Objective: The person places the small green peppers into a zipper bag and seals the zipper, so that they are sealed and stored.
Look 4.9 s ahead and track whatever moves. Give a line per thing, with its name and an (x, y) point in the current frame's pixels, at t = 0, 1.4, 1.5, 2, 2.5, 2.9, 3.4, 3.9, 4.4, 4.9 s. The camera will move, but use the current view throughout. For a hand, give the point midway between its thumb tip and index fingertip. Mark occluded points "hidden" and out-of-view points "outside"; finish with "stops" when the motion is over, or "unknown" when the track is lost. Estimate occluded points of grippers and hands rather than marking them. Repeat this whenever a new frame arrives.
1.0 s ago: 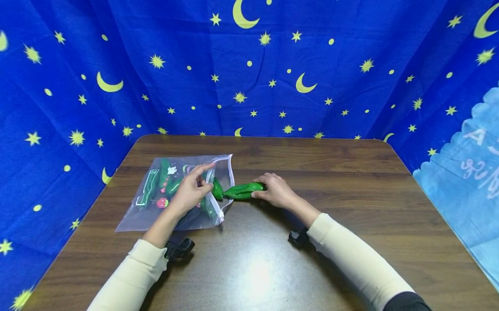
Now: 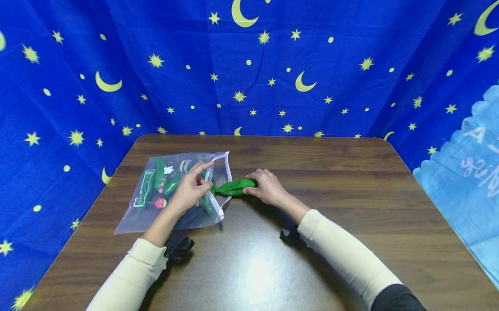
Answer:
small green peppers: (235, 187) (229, 185) (227, 186) (219, 189) (222, 194) (225, 195) (224, 196) (218, 198) (213, 202) (212, 206)
right hand: (243, 184) (232, 184) (230, 185) (222, 188) (228, 188) (234, 185) (235, 184) (225, 185) (219, 190) (226, 186)

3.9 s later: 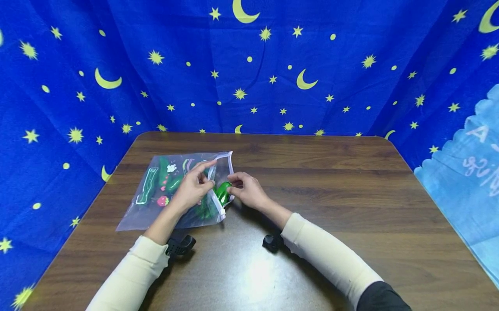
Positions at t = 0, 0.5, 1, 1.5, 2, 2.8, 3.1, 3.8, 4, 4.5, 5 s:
small green peppers: (218, 197) (214, 201) (210, 206) stops
left hand: (213, 171) (214, 172) (214, 173) (217, 176) (226, 183) (215, 211) (213, 230) (222, 241) (223, 239) (223, 234) (219, 228)
right hand: (226, 184) (219, 188) (227, 185) (238, 185) (245, 187) (240, 196) (235, 203) (226, 228) (226, 229) (222, 225) (220, 224)

